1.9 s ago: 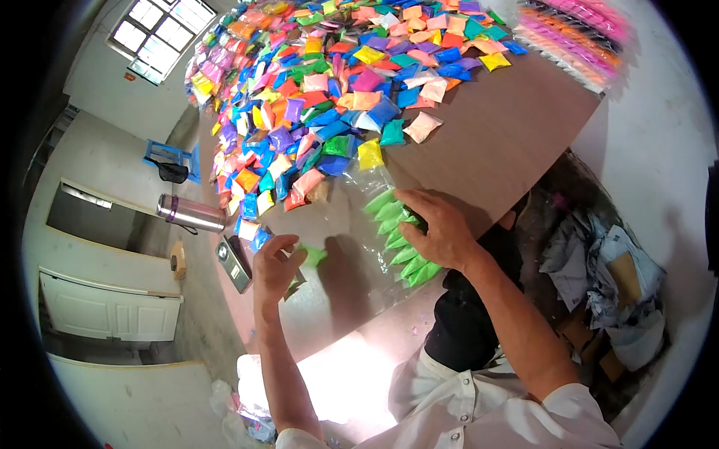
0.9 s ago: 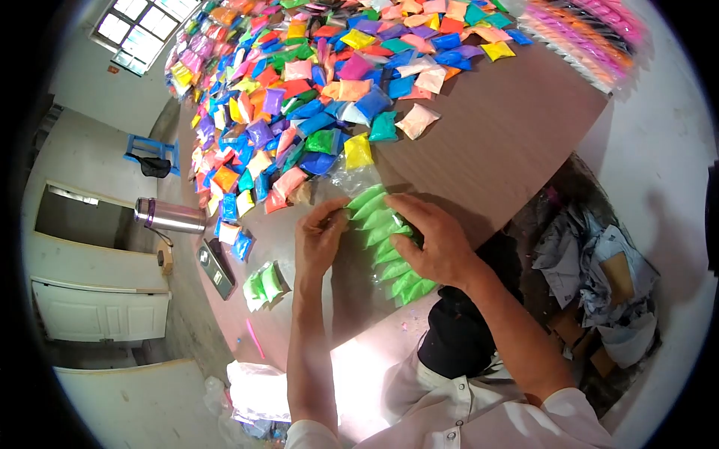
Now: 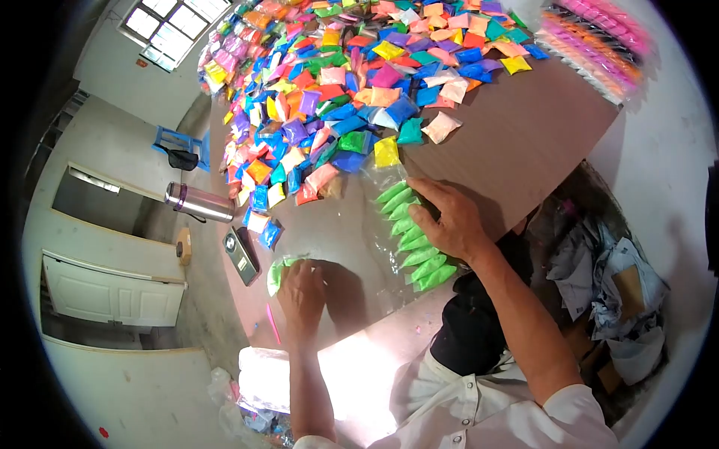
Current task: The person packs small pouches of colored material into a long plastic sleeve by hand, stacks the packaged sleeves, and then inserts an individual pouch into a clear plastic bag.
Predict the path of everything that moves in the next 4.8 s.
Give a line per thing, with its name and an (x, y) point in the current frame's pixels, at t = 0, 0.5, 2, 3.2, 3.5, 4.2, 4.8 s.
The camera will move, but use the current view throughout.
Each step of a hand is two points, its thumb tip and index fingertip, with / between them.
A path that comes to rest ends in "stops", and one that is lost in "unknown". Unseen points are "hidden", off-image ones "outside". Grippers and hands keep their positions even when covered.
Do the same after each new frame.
small green pouch: (292, 264) (318, 272) (366, 195) (387, 182) stops
small green pouch: (273, 283) (273, 283) (273, 283) (268, 278) (266, 277) (287, 302) (351, 197)
left hand: (315, 271)/(312, 266) (315, 275)/(310, 264) (354, 207)/(353, 197) (290, 254)/(285, 246) (267, 286)/(264, 283) (280, 298)/(273, 293) (348, 209)/(339, 199)
right hand: (413, 209)/(412, 181) (415, 205)/(417, 180) (407, 194)/(407, 169) stops

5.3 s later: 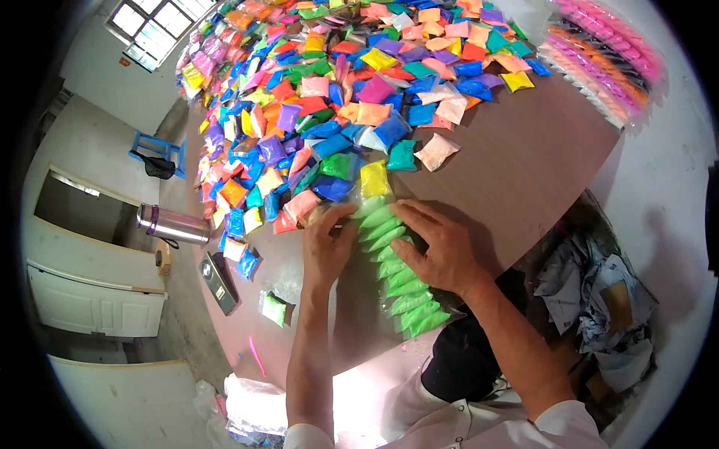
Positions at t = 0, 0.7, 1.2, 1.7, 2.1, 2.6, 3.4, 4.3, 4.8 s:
small green pouch: (274, 309) (274, 309) (276, 317) (287, 323) (295, 320) (341, 211) (361, 199) hidden hidden
left hand: (351, 222)/(351, 207) (340, 236)/(330, 216) (265, 310)/(257, 303) (275, 315)/(264, 307) (287, 318)/(281, 316) (342, 215)/(331, 209) (345, 218)/(346, 208) (355, 206)/(359, 198) (353, 202)/(354, 193)
right hand: (397, 242)/(398, 207) (398, 245)/(399, 209) (402, 242)/(403, 209) (402, 240)/(402, 209) (402, 240)/(403, 209) (401, 240)/(403, 205) (391, 201)/(391, 168) (383, 209)/(385, 176) (384, 212)/(379, 176)

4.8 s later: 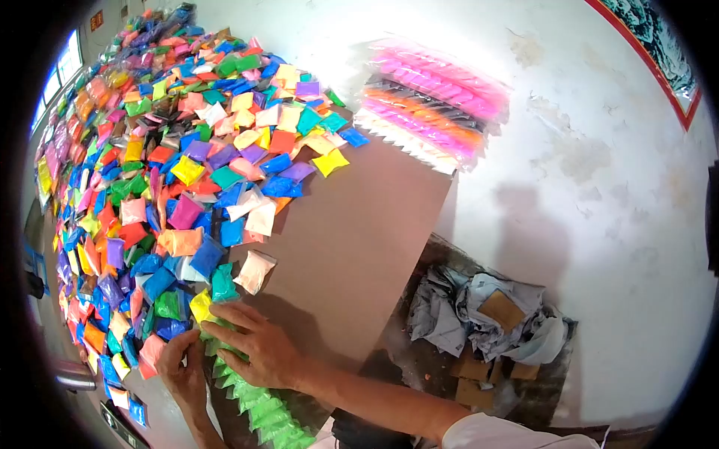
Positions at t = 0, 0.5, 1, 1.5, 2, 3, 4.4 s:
long clear plastic sleeve of green pouches: (253, 395) (253, 400) (261, 448) outside outside (273, 448) outside
left hand: (195, 343)/(193, 335) (210, 396)/(202, 383) outside outside outside/(240, 439) (302, 442)/(261, 425) outside
right hand: (224, 352)/(205, 320) (226, 357)/(218, 335) (286, 430)/(280, 413) (291, 432)/(271, 420) (283, 428)/(275, 415) (285, 414)/(281, 408) outside

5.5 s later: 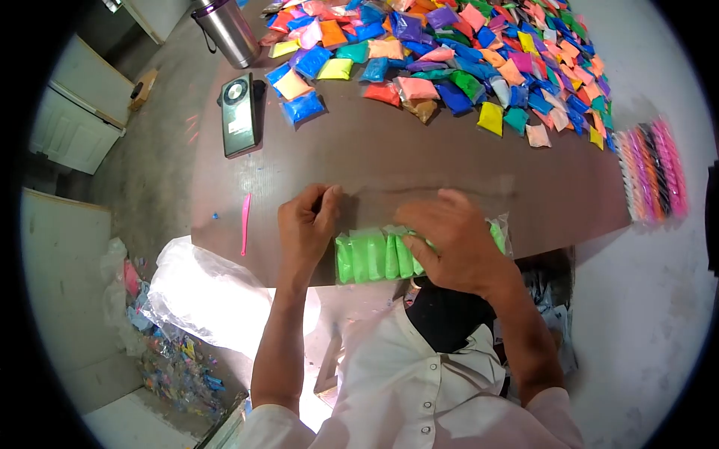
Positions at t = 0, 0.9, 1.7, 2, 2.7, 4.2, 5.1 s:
long clear plastic sleeve of green pouches: (413, 249) (424, 252) (426, 243) (433, 244) (437, 244) (439, 241) (443, 241)
left hand: (337, 188)/(336, 194) (334, 188)/(333, 196) (335, 191)/(337, 187) (349, 193)/(345, 177) (349, 215)/(354, 208) (368, 275)/(372, 255) (376, 276)/(399, 238)
right hand: (410, 241)/(402, 218) (448, 233)/(452, 221) (439, 226)/(440, 211) (448, 277)/(459, 259) (434, 270)/(428, 249) (437, 270)/(439, 245) (490, 225)/(492, 223)

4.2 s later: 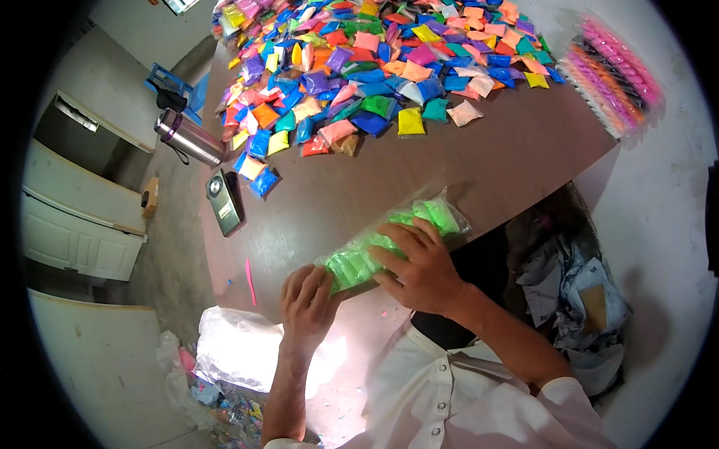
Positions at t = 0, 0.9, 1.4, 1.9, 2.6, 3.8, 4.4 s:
long clear plastic sleeve of green pouches: (382, 247) (382, 246) (388, 244) (395, 245) (399, 244) (392, 254) (416, 262)
left hand: (340, 292)/(330, 275) (344, 291)/(342, 255) (344, 288)/(343, 262) (359, 287)/(349, 259) (365, 285)/(364, 255) (337, 293)/(331, 278) (347, 291)/(338, 274)
right hand: (384, 271)/(373, 250) (423, 217)/(421, 214) (427, 236)/(434, 219) (427, 257)/(430, 230) (430, 249)/(437, 240) (455, 261)/(449, 245) (482, 264)/(480, 241)

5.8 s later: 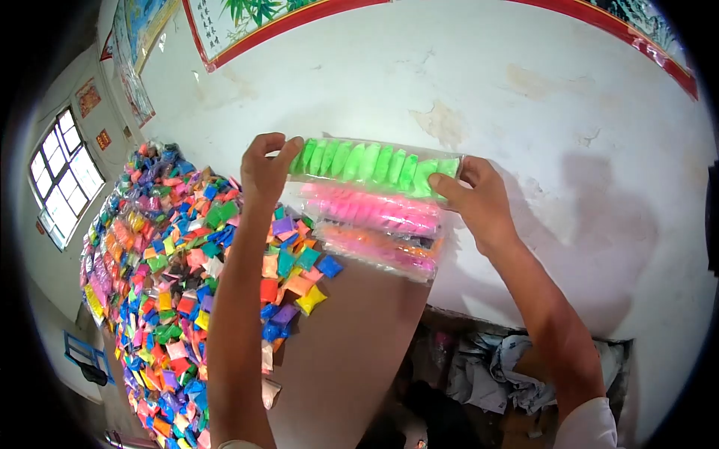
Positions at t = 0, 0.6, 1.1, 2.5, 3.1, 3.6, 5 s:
long clear plastic sleeve of green pouches: (371, 165) (382, 176) (376, 171) stops
left hand: (296, 140)/(280, 140) (320, 153)/(316, 159) (299, 277)/(290, 267) (371, 384)/(366, 382) stops
right hand: (431, 176)/(446, 165) (427, 183)/(449, 169) (479, 221)/(488, 206) (402, 297)/(410, 274) (392, 294)/(393, 267) (388, 280)/(393, 250) (384, 240)/(399, 202)

